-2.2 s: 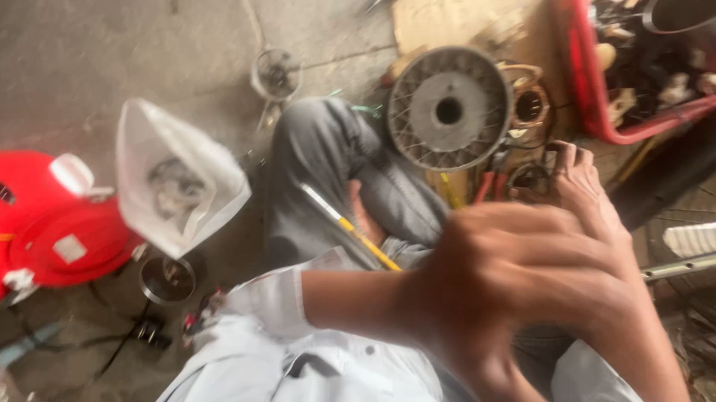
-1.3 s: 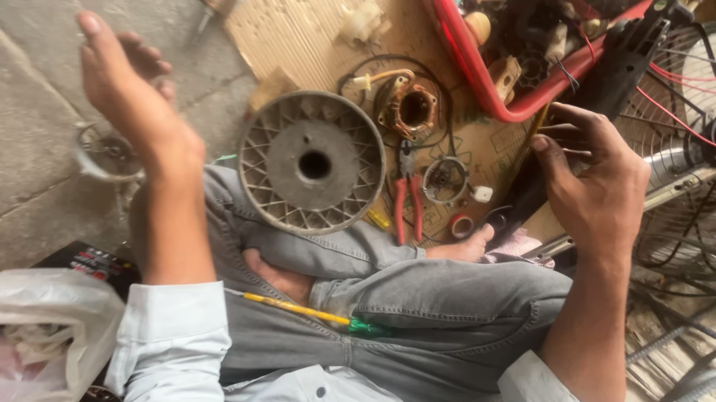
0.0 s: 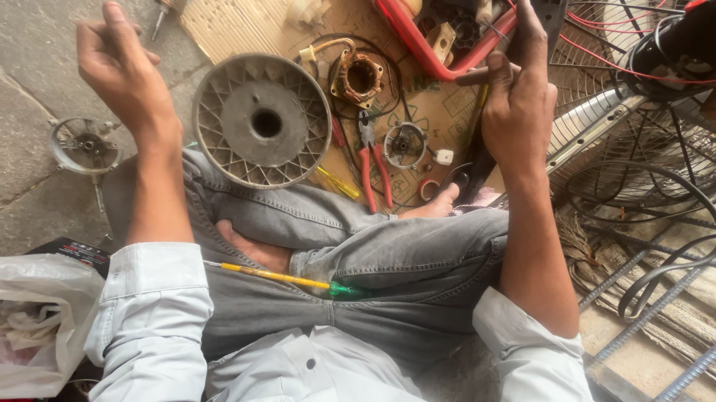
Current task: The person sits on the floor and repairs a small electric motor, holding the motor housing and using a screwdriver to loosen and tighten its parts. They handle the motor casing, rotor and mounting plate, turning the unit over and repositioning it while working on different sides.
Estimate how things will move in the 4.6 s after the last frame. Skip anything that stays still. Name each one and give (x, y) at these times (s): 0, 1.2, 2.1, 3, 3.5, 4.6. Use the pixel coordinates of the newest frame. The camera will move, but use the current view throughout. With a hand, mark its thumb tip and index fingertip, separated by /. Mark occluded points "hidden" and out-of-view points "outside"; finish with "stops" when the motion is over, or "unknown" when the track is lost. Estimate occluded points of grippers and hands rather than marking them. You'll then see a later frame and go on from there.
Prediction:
metal motor end housing with side pin: (86, 145) (61, 134) outside (194, 81) (207, 102) (196, 117)
copper-wound stator with wire connector: (360, 77) (360, 77) (362, 69) (74, 118) (161, 124) (164, 136)
left hand: outside/(126, 22) (97, 123)/(11, 102) (40, 49)/outside (160, 101)/(190, 18) (165, 93)/(209, 33) (178, 114)/(217, 47)
right hand: (494, 52)/(525, 3) (411, 96)/(419, 56) (351, 100)/(380, 23) (187, 158)/(161, 88) (257, 175)/(138, 97) (258, 157)/(185, 65)

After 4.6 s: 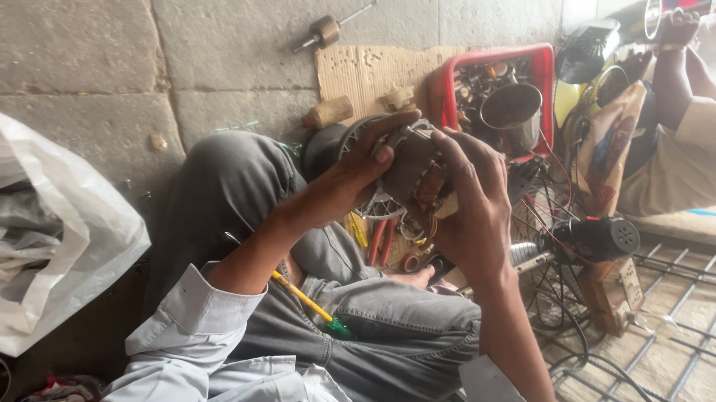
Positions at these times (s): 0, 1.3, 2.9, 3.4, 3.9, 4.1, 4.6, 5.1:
metal motor end housing with side pin: (378, 151) (270, 70) (270, 66) (272, 66) (272, 65) (270, 63) stops
copper-wound stator with wire connector: (414, 168) (277, 86) (232, 69) (233, 69) (234, 68) stops
small oil bottle with red cap: (329, 113) (329, 113) (330, 101) (383, 21) (375, 24) (372, 28) (349, 40) (347, 40)
left hand: (384, 147)/(416, 118) (212, 71)/(273, 46) (168, 62)/(236, 28) (168, 61)/(237, 28) (167, 59)/(239, 25) stops
right hand: (404, 198)/(440, 132) (438, 153)/(500, 107) (335, 125)/(312, 92) (387, 33)/(379, 24) (378, 38)/(381, 13) (370, 43)/(372, 18) (362, 53)/(353, 37) (351, 48)/(352, 26)

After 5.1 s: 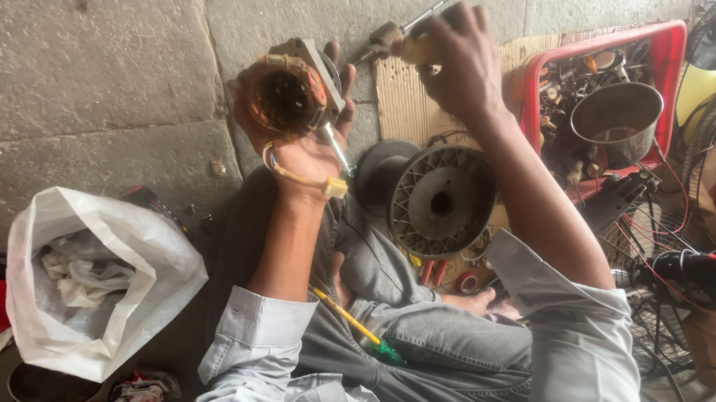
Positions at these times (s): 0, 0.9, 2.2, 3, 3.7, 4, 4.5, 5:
metal motor end housing with side pin: (326, 84) (317, 93) (336, 64) (345, 65) stops
copper-wound stator with wire connector: (286, 95) (307, 88) (353, 96) (358, 92) (363, 101) (364, 100) (360, 100) (358, 99)
rotor with steel shaft: (386, 39) (386, 39) (403, 142) (362, 109) (359, 111) (359, 109) (352, 107) (348, 108)
small oil bottle with red cap: (416, 49) (479, 17) stops
left hand: (226, 93)/(302, 47) (245, 89)/(309, 51) (298, 83)/(323, 45) (318, 81)/(332, 45) (318, 84)/(333, 45) (317, 88)/(337, 46) (309, 84)/(333, 45) (304, 82)/(332, 45)
right hand: (421, 51)/(423, 28) (446, 42)/(429, 15) (385, 161)/(431, 113) (383, 138)/(395, 89) (385, 125)/(383, 97) (388, 128)/(387, 109) (369, 124)/(386, 102) (377, 119)/(370, 102)

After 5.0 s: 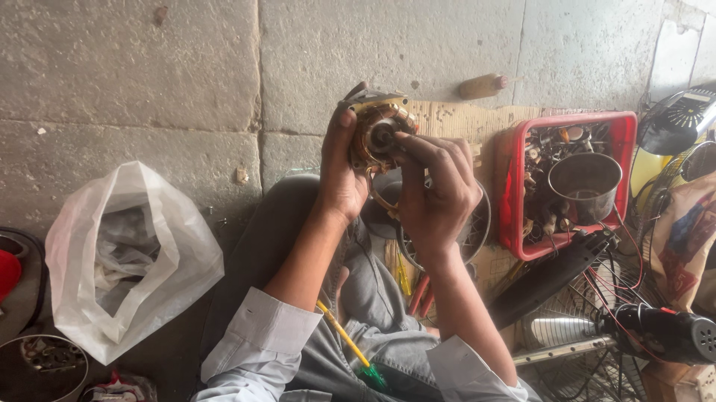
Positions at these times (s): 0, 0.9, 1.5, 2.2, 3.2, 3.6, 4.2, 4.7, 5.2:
metal motor end housing with side pin: (376, 105) (373, 107) (377, 108) (482, 239) (451, 234) (443, 236) hidden hidden hidden
copper-wound stator with wire connector: (381, 134) (381, 134) (385, 135) (539, 282) (476, 240) stops
rotor with steel shaft: (383, 137) (387, 138) (391, 139) (554, 298) (483, 245) (484, 251) stops
grey metal motor end cover: hidden hidden hidden (463, 282) (463, 282) (463, 282) (463, 282) (523, 290) (537, 318)
left hand: (343, 113)/(363, 88) (341, 114)/(367, 93) (347, 115)/(363, 86) (498, 246)/(482, 224) (450, 223)/(425, 212) (434, 220)/(395, 208) (493, 295)/(494, 264) (504, 361)/(517, 311) (473, 327)/(499, 317)
right hand: (404, 150)/(404, 135) (398, 153)/(409, 138) (404, 149)/(407, 136) (516, 307)/(527, 258) (467, 261)/(481, 220) (533, 271)/(558, 242) (488, 284)/(510, 253) (519, 304)/(526, 256) (567, 344)/(569, 289)

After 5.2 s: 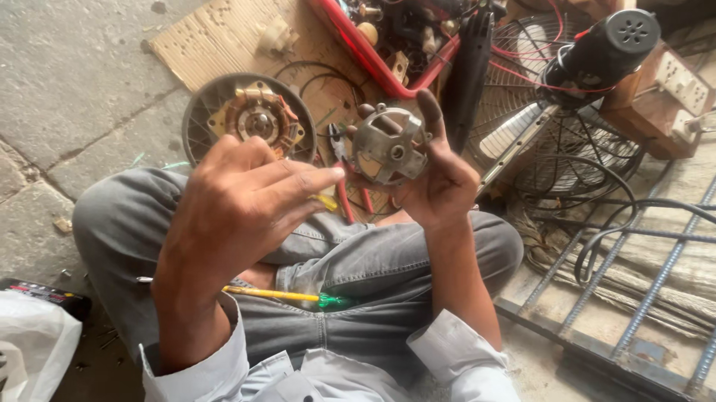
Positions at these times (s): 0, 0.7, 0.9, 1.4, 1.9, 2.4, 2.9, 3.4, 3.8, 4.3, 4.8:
copper-wound stator with wire connector: (256, 123) (256, 123) (256, 123) (256, 123) (256, 123) (239, 130) (252, 123) (260, 124) (249, 129) (243, 130) (248, 136)
grey metal motor end cover: (390, 145) (392, 174) (337, 171) (310, 142) (278, 132) (264, 119) (258, 116) (265, 111) (260, 109) (246, 117) (247, 123)
left hand: (327, 202)/(335, 176) (304, 194)/(308, 180) (296, 194)/(298, 176) (280, 179)/(261, 151) (270, 172)/(249, 140) (275, 170)/(212, 93) (263, 160)/(233, 80) (261, 155)/(243, 80) (248, 159)/(240, 89) (260, 161)/(228, 80) (272, 168)/(213, 63)
right hand: (439, 148)/(422, 90) (391, 213)/(407, 122) (349, 210)/(359, 123) (336, 201)/(319, 93) (295, 177)/(293, 72) (296, 187)/(265, 72) (293, 161)/(272, 67) (294, 159)/(288, 74) (298, 162)/(281, 62) (307, 186)/(243, 68) (312, 170)/(220, 98)

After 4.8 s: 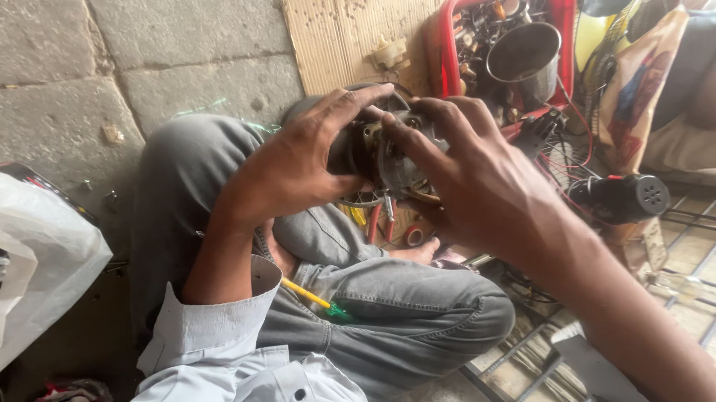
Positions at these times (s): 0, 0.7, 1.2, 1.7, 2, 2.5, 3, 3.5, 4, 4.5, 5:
metal motor end housing with side pin: hidden hidden hidden hidden hidden hidden hidden hidden (348, 133) (301, 75) (334, 97)
copper-wound stator with wire connector: (367, 151) (378, 150) (375, 149) (374, 148) (372, 149) (375, 152) (367, 138) (388, 141) (343, 104) (274, 46) (314, 73)
grey metal motor end cover: (405, 154) (412, 154) (409, 153) (409, 155) (404, 149) (402, 149) (407, 146) (408, 144) (344, 84) (222, 14) (264, 32)
left hand: (382, 191)/(389, 83) (385, 192)/(383, 73) (385, 184)/(380, 71) (383, 183)/(381, 71) (379, 181)/(382, 70) (375, 173)/(386, 74) (376, 178)/(364, 69) (393, 196)/(419, 98) (375, 155)/(302, 47) (261, 98)/outside (341, 123)/(222, 20)
right hand: (416, 209)/(387, 118) (406, 199)/(387, 116) (404, 203)/(391, 115) (400, 198)/(388, 119) (399, 200)/(388, 116) (404, 196)/(378, 124) (405, 222)/(432, 85) (409, 179)/(418, 141) (442, 204)/(458, 175) (316, 299)/(323, 272) (314, 303)/(315, 286)

